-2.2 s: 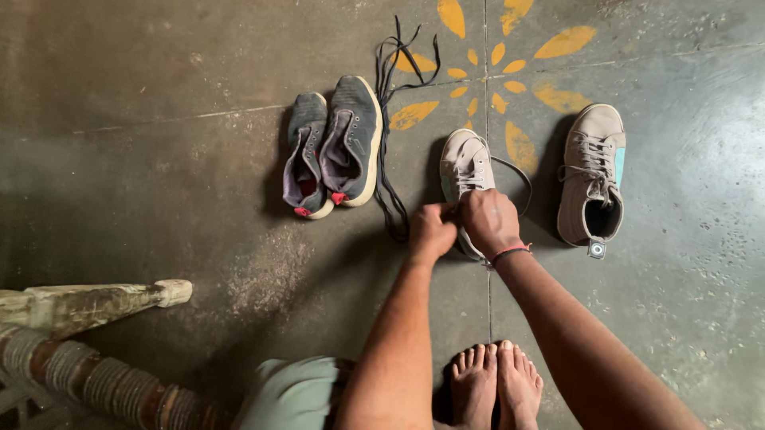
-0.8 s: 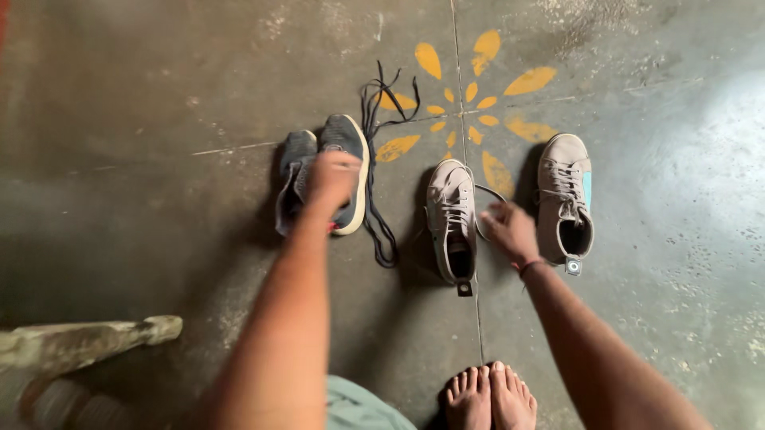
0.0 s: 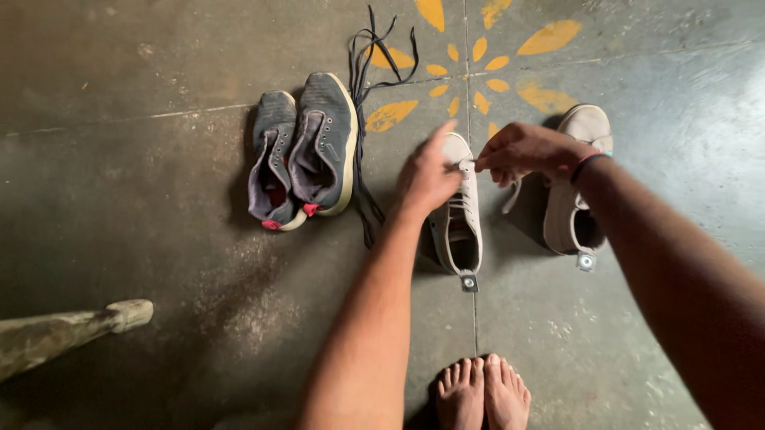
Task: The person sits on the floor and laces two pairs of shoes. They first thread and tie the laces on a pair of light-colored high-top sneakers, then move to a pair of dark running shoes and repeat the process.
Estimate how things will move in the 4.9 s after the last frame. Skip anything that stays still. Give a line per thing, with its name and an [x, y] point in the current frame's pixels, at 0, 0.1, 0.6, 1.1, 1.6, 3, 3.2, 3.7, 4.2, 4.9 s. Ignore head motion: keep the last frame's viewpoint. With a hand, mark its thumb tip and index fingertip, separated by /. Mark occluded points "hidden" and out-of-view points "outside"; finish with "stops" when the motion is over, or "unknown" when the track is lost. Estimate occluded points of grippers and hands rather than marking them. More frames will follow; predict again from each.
light gray high-top sneaker: [459, 205] [457, 211] [446, 224] [452, 221] [452, 221] [456, 201] [454, 201] [455, 203] [459, 202] [462, 205]
light gray shoelace: [478, 170] [480, 173] [553, 167] [479, 142] [455, 122] [443, 169] [441, 169] [437, 163] stops
left hand: [456, 172]/[454, 148] [466, 170]/[471, 155] [417, 171]/[421, 179] [517, 87]/[516, 78] [434, 98]/[403, 51] [455, 229]/[447, 220] [449, 229]/[444, 204] [455, 237]/[445, 228] [462, 222]/[451, 184] [440, 215]/[434, 190]
right hand: [487, 163]/[485, 171] [497, 163]/[495, 172] [730, 119]/[698, 107] [549, 55]/[524, 36] [465, 152]/[467, 148] [445, 166]/[443, 162] [447, 173]/[442, 171] [437, 169]/[443, 169] [450, 162]/[453, 161] [437, 189]/[441, 197]

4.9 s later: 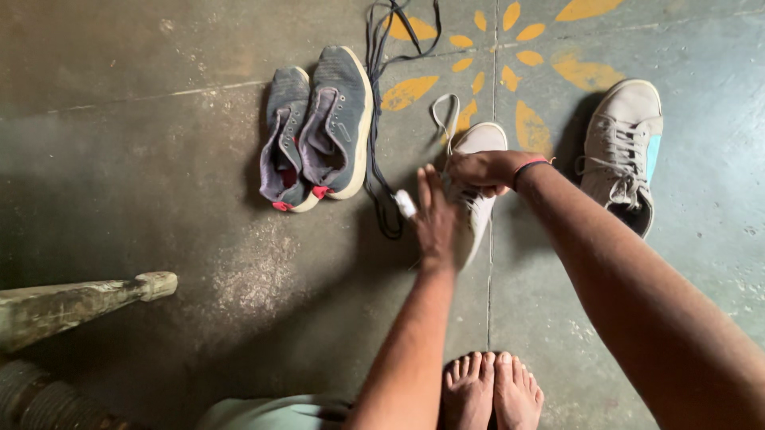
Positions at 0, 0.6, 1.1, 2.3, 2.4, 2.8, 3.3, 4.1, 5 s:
light gray high-top sneaker: [475, 197] [475, 180] [474, 224] [493, 200] [504, 179] [496, 200] [496, 202] stops
light gray shoelace: [454, 155] [456, 146] [448, 213] [486, 208] [488, 186] [501, 185] [500, 176] [496, 214] [497, 169]
left hand: [458, 205]/[452, 178] [466, 209]/[457, 206] [367, 130]/[375, 140] [455, 227]/[450, 232] [460, 226]/[453, 234] [484, 237]/[480, 237] [485, 240]/[481, 243] [465, 285]/[458, 290] [500, 102]/[498, 95]
right hand: [454, 177]/[460, 186] [472, 148]/[463, 119] [484, 262]/[473, 251] [535, 217]/[545, 187] [541, 208]/[544, 195] [516, 173]/[519, 160] [508, 136]/[510, 125] [546, 169]/[562, 154] [513, 157]/[507, 157]

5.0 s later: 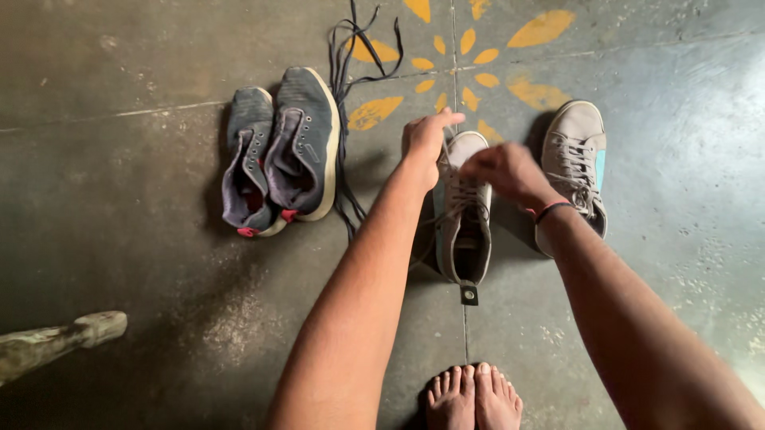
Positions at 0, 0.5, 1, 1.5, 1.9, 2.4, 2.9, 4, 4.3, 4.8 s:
light gray high-top sneaker: [464, 209] [464, 209] [464, 209] [464, 209] [464, 209] [468, 211] [470, 210] [464, 208] [464, 208] [447, 222]
light gray shoelace: [458, 179] [462, 146] [488, 125] [455, 143] [458, 122] [486, 109] [486, 109] [444, 195] [411, 210] [357, 241]
left hand: [457, 116]/[454, 110] [453, 68]/[472, 79] [489, 32]/[506, 36] [445, 50]/[460, 52] [454, 65]/[460, 73] [469, 184]/[474, 178] [478, 182]/[477, 170] [372, 210]/[375, 214] [243, 287]/[234, 286] [134, 342]/[139, 339]
right hand: [473, 168]/[467, 168] [472, 120]/[468, 124] [468, 147]/[466, 154] [491, 158]/[477, 158] [493, 168]/[493, 168] [494, 170]/[492, 166] [494, 176]/[496, 164] [492, 149]/[497, 146] [481, 176]/[482, 168] [466, 220]/[486, 167]

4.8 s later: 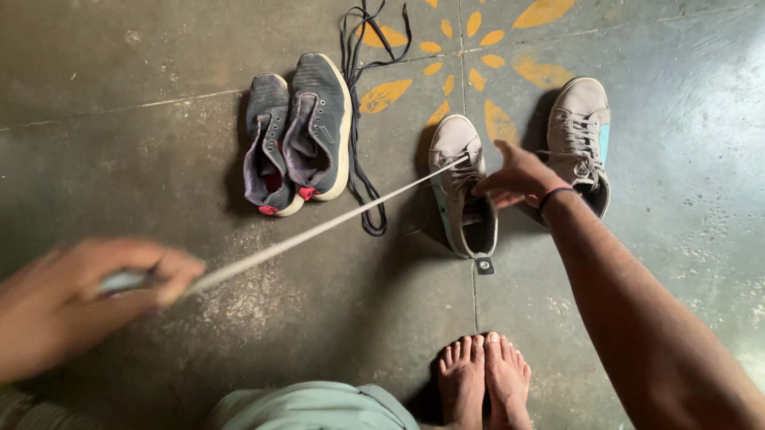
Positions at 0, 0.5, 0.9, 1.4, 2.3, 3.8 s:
light gray high-top sneaker: [463, 186] [446, 203] [466, 193] [472, 173] [483, 159] [470, 149]
light gray shoelace: [377, 203] [490, 100] [478, 173] [513, 109] [526, 110] [475, 157]
left hand: [176, 288]/[180, 287] outside [476, 197]/[443, 167] [448, 203]/[452, 197] [450, 194]/[446, 199] [458, 180]/[463, 183]
right hand: [480, 189]/[499, 138] [485, 349]/[494, 334] [485, 141]/[481, 137] [537, 236]/[538, 231] [670, 44]/[665, 24] [491, 139]/[482, 139]

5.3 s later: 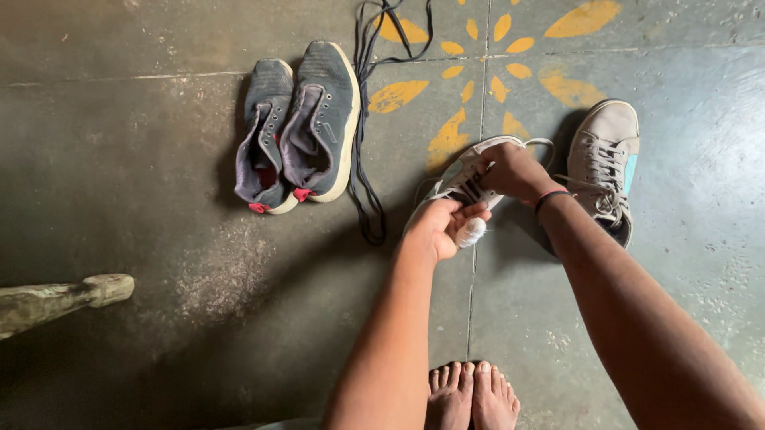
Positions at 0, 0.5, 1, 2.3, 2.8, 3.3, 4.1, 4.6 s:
light gray high-top sneaker: [466, 183] [463, 187] [459, 190] [465, 223] [483, 263] [483, 263] [492, 209] [494, 206]
light gray shoelace: [473, 182] [475, 184] [471, 185] [467, 229] [484, 264] [508, 277] [491, 205] [490, 205]
left hand: [458, 201]/[475, 201] [462, 210]/[479, 203] [464, 197]/[472, 197] [417, 344]/[418, 338] [459, 234]/[459, 236] [462, 267]/[456, 259] [471, 238]/[470, 221] [463, 241]/[474, 222]
right hand: [484, 179]/[483, 172] [487, 181]/[488, 172] [482, 187]/[482, 176] [479, 258]/[485, 260] [470, 254]/[459, 251] outside [484, 235]/[487, 230] [478, 231]/[478, 231]

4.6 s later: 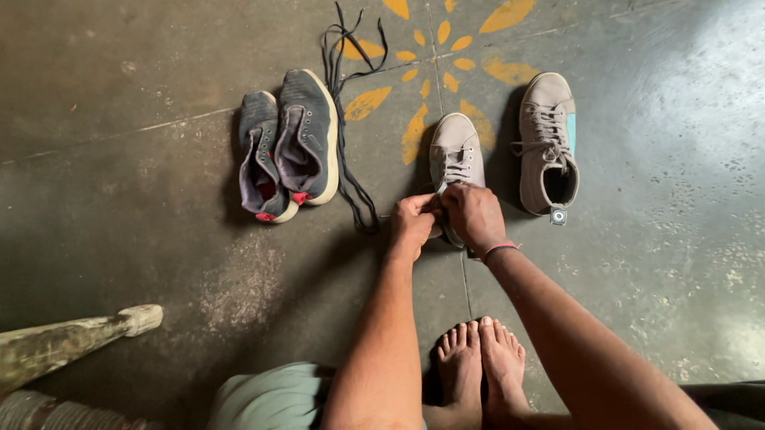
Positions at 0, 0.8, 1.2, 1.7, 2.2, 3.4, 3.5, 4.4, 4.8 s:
light gray high-top sneaker: [457, 177] [455, 176] [455, 180] [453, 191] [458, 192] [455, 187] [454, 188] [446, 191] [446, 191]
light gray shoelace: [453, 177] [450, 177] [450, 183] [420, 195] [412, 204] [429, 192] [431, 196] [411, 186] [437, 158]
left hand: [438, 214]/[444, 197] [435, 205]/[441, 202] [434, 206]/[436, 206] [344, 179]/[355, 170] [310, 200]/[316, 203] [398, 168]/[393, 196] [400, 186]/[390, 201] [388, 189]/[391, 191] [384, 166]/[384, 173]
right hand: [446, 198]/[447, 199] [445, 201]/[451, 194] [443, 205]/[446, 196] [470, 203]/[488, 180] [476, 229]/[492, 193] [477, 218]/[480, 185] [476, 219]/[480, 185] [416, 181]/[417, 175] [453, 42]/[449, 49]

